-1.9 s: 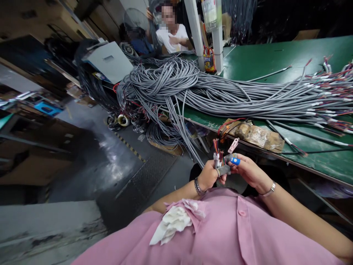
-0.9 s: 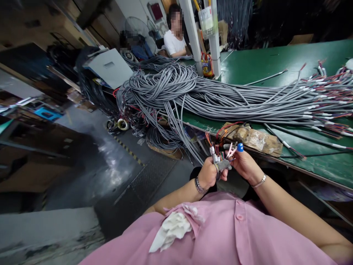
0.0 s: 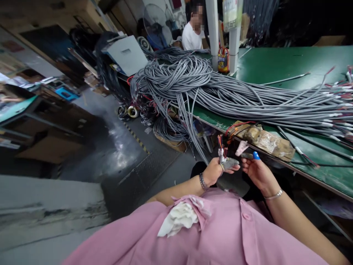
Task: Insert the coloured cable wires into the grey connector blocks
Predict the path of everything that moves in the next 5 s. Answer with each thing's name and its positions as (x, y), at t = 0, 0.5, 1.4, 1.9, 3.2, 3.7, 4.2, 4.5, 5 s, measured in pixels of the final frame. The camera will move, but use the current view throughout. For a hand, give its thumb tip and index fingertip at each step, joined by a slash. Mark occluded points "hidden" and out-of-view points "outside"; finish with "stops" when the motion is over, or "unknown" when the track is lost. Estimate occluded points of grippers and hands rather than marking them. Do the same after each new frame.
bunch of grey cables with coloured wire ends: (222, 157) (233, 177) (220, 167) (225, 163) (216, 160) (215, 159) (222, 151) stops
left hand: (235, 162)/(238, 164) (241, 194)/(240, 191) (234, 179)/(237, 178) (238, 176)/(231, 180) (231, 163)/(229, 172) (231, 164)/(225, 172) (237, 162)/(229, 168) (236, 160)/(231, 165) (237, 163)/(230, 167)
right hand: (254, 154)/(245, 158) (238, 190)/(236, 181) (233, 179)/(232, 181) (234, 166)/(236, 167) (236, 166)/(238, 169) (245, 165)/(244, 169) (247, 148)/(240, 153) (251, 143)/(236, 148) (255, 144)/(239, 150)

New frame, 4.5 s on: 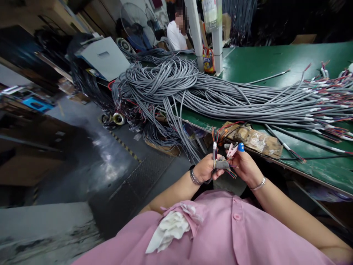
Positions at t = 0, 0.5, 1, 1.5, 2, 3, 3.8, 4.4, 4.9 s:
bunch of grey cables with coloured wire ends: (215, 153) (215, 155) (216, 166) (210, 165) (212, 161) (211, 165) (213, 161) (211, 166) (217, 168)
left hand: (228, 164)/(224, 168) (229, 167)/(223, 171) (231, 174)/(225, 183) (224, 167)/(222, 178) (228, 161)/(226, 172) (227, 166)/(225, 177) (226, 160)/(225, 167) (225, 166)/(224, 176) (231, 174)/(227, 183)
right hand: (241, 144)/(228, 150) (245, 145)/(231, 152) (230, 169)/(231, 170) (230, 166)/(231, 168) (239, 148)/(231, 156) (242, 145)/(232, 151) unknown

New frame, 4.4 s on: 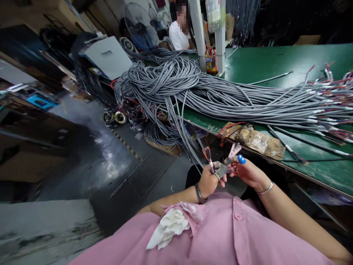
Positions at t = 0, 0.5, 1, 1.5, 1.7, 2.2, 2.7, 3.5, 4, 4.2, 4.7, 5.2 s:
bunch of grey cables with coloured wire ends: (212, 166) (218, 169) (216, 171) (208, 166) (206, 165) (214, 157) (213, 158) (214, 160) (213, 160) (213, 165) (212, 162) (213, 163)
left hand: (227, 167)/(225, 176) (233, 175)/(228, 184) (232, 178)/(228, 187) (223, 168)/(224, 180) (223, 168)/(222, 177) (229, 165)/(228, 170) (230, 167)/(227, 173) (231, 164)/(228, 173) (230, 165)/(228, 174) (230, 169)/(227, 179) (230, 164)/(228, 174) (229, 165)/(228, 175)
right hand: (238, 156)/(229, 161) (232, 166)/(232, 170) (228, 171)/(229, 174) (228, 167)/(229, 169) (241, 153)/(234, 160) (242, 145)/(231, 152) (246, 144)/(233, 153) (243, 146)/(229, 151) (244, 146)/(231, 151) (244, 146)/(232, 151) (241, 149)/(234, 154) (245, 146)/(233, 151)

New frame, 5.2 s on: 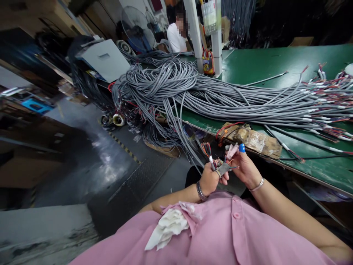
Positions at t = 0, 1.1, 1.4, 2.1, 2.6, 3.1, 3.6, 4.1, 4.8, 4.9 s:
bunch of grey cables with coloured wire ends: (212, 163) (212, 163) (209, 166) (210, 164) (208, 164) (218, 171) (208, 167) (208, 167) (202, 164) (204, 165)
left hand: (228, 165)/(227, 175) (227, 162)/(226, 171) (225, 166)/(224, 174) (225, 167)/(225, 178) (224, 169)/(226, 179) (231, 180)/(228, 187) (223, 171)/(223, 178) (223, 169)/(223, 177) (217, 164)/(220, 169) (218, 166)/(221, 170)
right hand: (243, 146)/(231, 151) (239, 144)/(229, 150) (240, 151)/(228, 158) (232, 173)/(230, 168) (237, 165)/(236, 164) (226, 171)/(227, 173) (224, 168)/(224, 170) (223, 165)/(224, 169) (224, 165)/(225, 168) (224, 164)/(224, 166)

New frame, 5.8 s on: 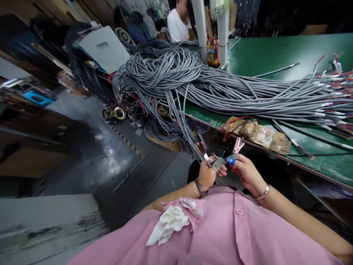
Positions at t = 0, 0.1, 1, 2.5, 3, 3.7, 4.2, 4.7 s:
bunch of grey cables with coloured wire ends: (208, 160) (207, 159) (210, 159) (215, 161) (212, 160) (217, 150) (217, 152) (216, 158)
left hand: (222, 159)/(224, 165) (222, 158)/(224, 165) (225, 161)/(225, 168) (229, 167)/(228, 175) (227, 165)/(226, 172) (235, 158)/(234, 164) (235, 161)/(232, 166) (233, 160)/(232, 164)
right hand: (230, 161)/(231, 162) (230, 161)/(232, 162) (233, 158)/(234, 159) (232, 162)/(234, 161) (231, 161)/(234, 163) (249, 142)/(236, 149) (252, 139)/(237, 148) (246, 142)/(237, 147)

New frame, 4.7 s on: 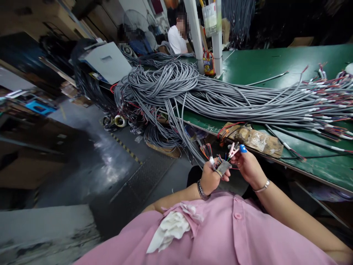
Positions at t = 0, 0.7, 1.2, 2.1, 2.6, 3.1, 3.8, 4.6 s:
bunch of grey cables with coloured wire ends: (212, 163) (214, 163) (213, 164) (211, 167) (214, 164) (219, 167) (217, 173) (220, 169)
left hand: (228, 164)/(228, 168) (229, 165)/(228, 169) (228, 161)/(225, 167) (225, 164)/(222, 167) (223, 160)/(221, 161) (225, 162)/(224, 163) (224, 166)/(222, 165) (226, 164)/(226, 164)

